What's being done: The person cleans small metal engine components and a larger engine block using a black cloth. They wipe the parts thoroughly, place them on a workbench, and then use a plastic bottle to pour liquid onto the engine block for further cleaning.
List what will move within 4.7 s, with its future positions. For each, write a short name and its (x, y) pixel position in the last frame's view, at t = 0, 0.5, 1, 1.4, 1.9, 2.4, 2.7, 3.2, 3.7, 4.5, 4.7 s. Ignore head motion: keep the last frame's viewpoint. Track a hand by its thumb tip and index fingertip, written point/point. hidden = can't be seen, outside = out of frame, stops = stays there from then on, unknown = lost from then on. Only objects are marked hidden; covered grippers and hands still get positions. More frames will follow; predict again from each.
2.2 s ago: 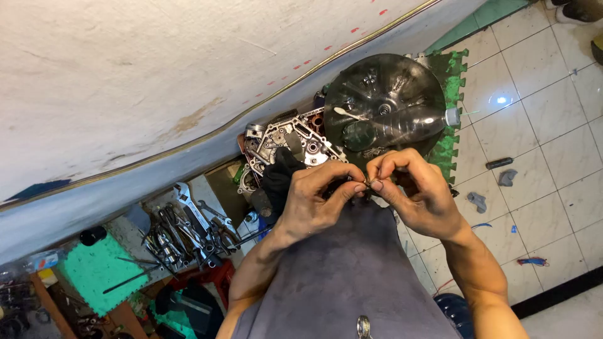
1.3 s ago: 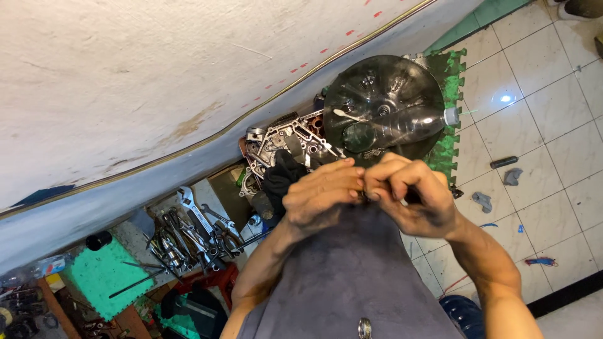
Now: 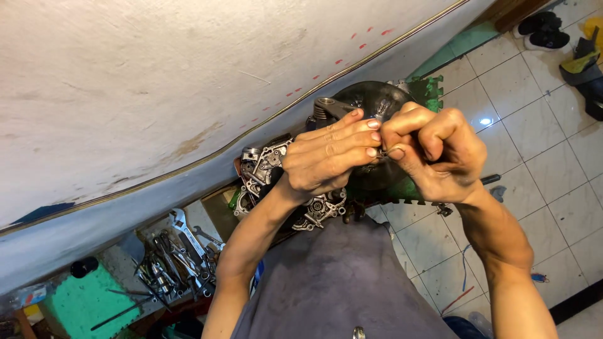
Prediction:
metal gear shift arm with spring: (363, 137) (367, 137) (363, 138) (379, 136) (369, 141) (366, 162) (365, 169) (363, 167) (356, 165) (342, 143) (349, 145)
left hand: (359, 145)/(371, 143) (361, 148)/(369, 145) (358, 143)/(371, 148) (366, 140)/(363, 126) (354, 141)/(359, 119) (367, 171)/(366, 152) (365, 179)/(361, 163) (360, 175)/(360, 129) (340, 160)/(351, 154) (333, 149)/(339, 131) (346, 150)/(353, 137)
right hand: (393, 144)/(429, 149) (391, 143)/(431, 155) (391, 146)/(435, 157) (393, 122)/(422, 113) (390, 147)/(416, 109) (384, 165)/(401, 157) (381, 173)/(393, 162) (388, 169)/(402, 161) (368, 171)/(385, 163) (374, 153)/(386, 124) (383, 162)/(399, 131)

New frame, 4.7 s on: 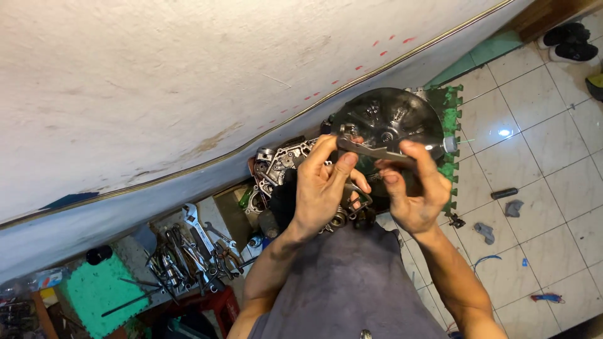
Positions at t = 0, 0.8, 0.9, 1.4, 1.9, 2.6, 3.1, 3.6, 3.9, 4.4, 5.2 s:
metal gear shift arm with spring: (356, 151) (362, 150) (357, 150) (351, 142) (351, 144) (288, 186) (288, 165) (334, 168) (332, 164) (332, 163) (341, 160)
black cloth: (284, 200) (284, 200) (284, 200) (284, 200) (284, 200) (292, 205) (324, 181) (355, 148) (354, 146) (355, 147) (365, 133)
left hand: (353, 155)/(361, 144) (359, 163)/(338, 124) (351, 159)/(326, 122) (345, 155)/(324, 120) (343, 157)/(331, 120) (268, 189)/(286, 178) (274, 166)/(280, 171) (336, 158)/(341, 158) (329, 153)/(337, 157) (333, 155)/(339, 158) (339, 158)/(341, 168)
right hand: (389, 169)/(406, 139) (397, 160)/(419, 123) (397, 168)/(408, 140) (409, 165)/(406, 158) (395, 156)/(399, 133) (310, 214)/(298, 187) (339, 183)/(346, 180) (353, 148)/(377, 138) (348, 145)/(379, 137) (344, 152)/(372, 139) (361, 145)/(376, 117)

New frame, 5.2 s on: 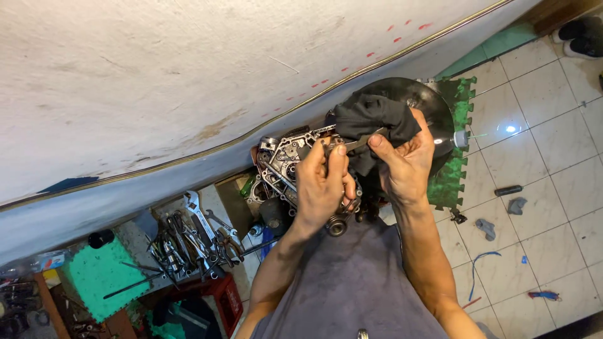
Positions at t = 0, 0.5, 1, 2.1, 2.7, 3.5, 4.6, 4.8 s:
metal gear shift arm with spring: (347, 151) (343, 149) (313, 131) (352, 133) (383, 164) (357, 193) (367, 199) (360, 195)
black cloth: (374, 122) (382, 126) (353, 163) (380, 157) (454, 145) (390, 135) (370, 176) (363, 171)
left hand: (344, 149)/(346, 159) (339, 144)/(343, 153) (295, 106)/(308, 117) (342, 122)/(349, 133) (353, 169)/(358, 156) (345, 163)/(352, 178) (361, 150)/(351, 156) (354, 125)/(347, 132)
right hand: (368, 135)/(384, 107) (388, 120)/(399, 115) (351, 185)/(357, 151) (407, 136)/(391, 135) (445, 141)/(438, 140) (435, 121)/(411, 109) (362, 162)/(355, 155) (350, 163)/(346, 152)

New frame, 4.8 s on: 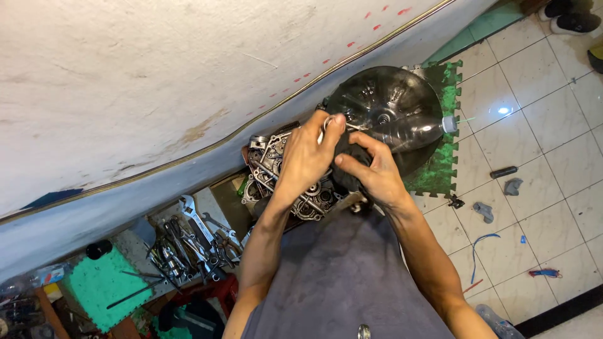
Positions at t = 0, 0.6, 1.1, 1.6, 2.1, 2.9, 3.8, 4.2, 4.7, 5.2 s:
metal gear shift arm with spring: (351, 188) (355, 192) (351, 192) (353, 186) (355, 194) (337, 175) (334, 174) (337, 184) (333, 178) (349, 186)
black cloth: (349, 165) (351, 171) (349, 170) (348, 160) (352, 168) (358, 163) (361, 169) (343, 186) (361, 186) (351, 169)
left hand: (340, 118)/(334, 126) (342, 132)/(344, 135) (343, 128)/(342, 133) (338, 121)/(336, 131) (341, 135)/(340, 137) (330, 123)/(329, 132) (344, 124)/(340, 130) (366, 130)/(356, 134) (332, 122)/(336, 131) (348, 128)/(348, 134)
right hand: (339, 156)/(335, 146) (346, 156)/(340, 161) (339, 166)/(336, 163) (342, 157)/(338, 151) (344, 167)/(335, 149) (364, 144)/(351, 149) (360, 168)/(353, 168) (342, 195)/(334, 176) (356, 183)/(342, 174) (349, 157)/(342, 168)

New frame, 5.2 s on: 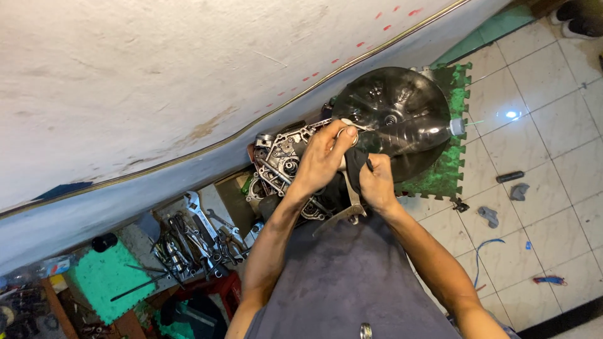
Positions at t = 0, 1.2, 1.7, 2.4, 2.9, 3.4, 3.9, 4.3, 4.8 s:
metal gear shift arm with spring: (351, 188) (345, 188) (321, 190) (332, 197) (323, 193) (323, 198) (302, 163) (325, 159) (328, 189)
black cloth: (353, 171) (358, 158) (387, 148) (346, 155) (359, 150) (346, 155) (375, 154) (343, 172) (355, 164)
left hand: (352, 131)/(352, 136) (325, 128)/(344, 150) (325, 124)/(338, 146) (324, 136)/(342, 131) (336, 122)/(355, 154) (324, 124)/(350, 127) (293, 92)/(326, 119) (297, 110)/(330, 139) (340, 119)/(344, 154)
right hand: (353, 160)/(345, 171) (360, 159)/(356, 153) (390, 137)/(379, 137) (343, 160)/(340, 136) (355, 151)/(351, 128) (341, 164)/(340, 139) (378, 135)/(381, 125) (334, 171)/(347, 141) (354, 157)/(353, 164)

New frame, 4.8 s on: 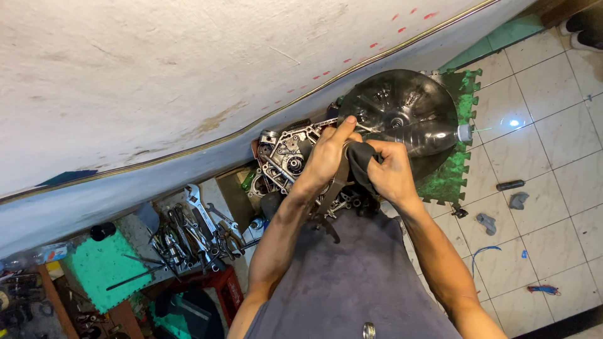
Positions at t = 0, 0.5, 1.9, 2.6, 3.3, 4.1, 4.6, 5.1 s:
metal gear shift arm with spring: (334, 188) (331, 188) (368, 194) (390, 128) (385, 135) (352, 122) (380, 126) (386, 139)
black cloth: (362, 165) (352, 166) (369, 187) (400, 162) (380, 177) (384, 154) (411, 134) (383, 162)
left hand: (350, 119)/(352, 154) (337, 117)/(349, 149) (369, 142)/(369, 149) (336, 140)/(343, 132) (336, 149)/(349, 151) (364, 170)/(358, 159) (366, 172)/(370, 166) (360, 172)/(360, 161)
right hand: (361, 157)/(359, 165) (353, 154)/(357, 158) (366, 180)/(373, 166) (424, 142)/(409, 139) (377, 158)/(367, 141) (385, 150)/(375, 155) (432, 110)/(411, 111) (375, 157)/(370, 152)

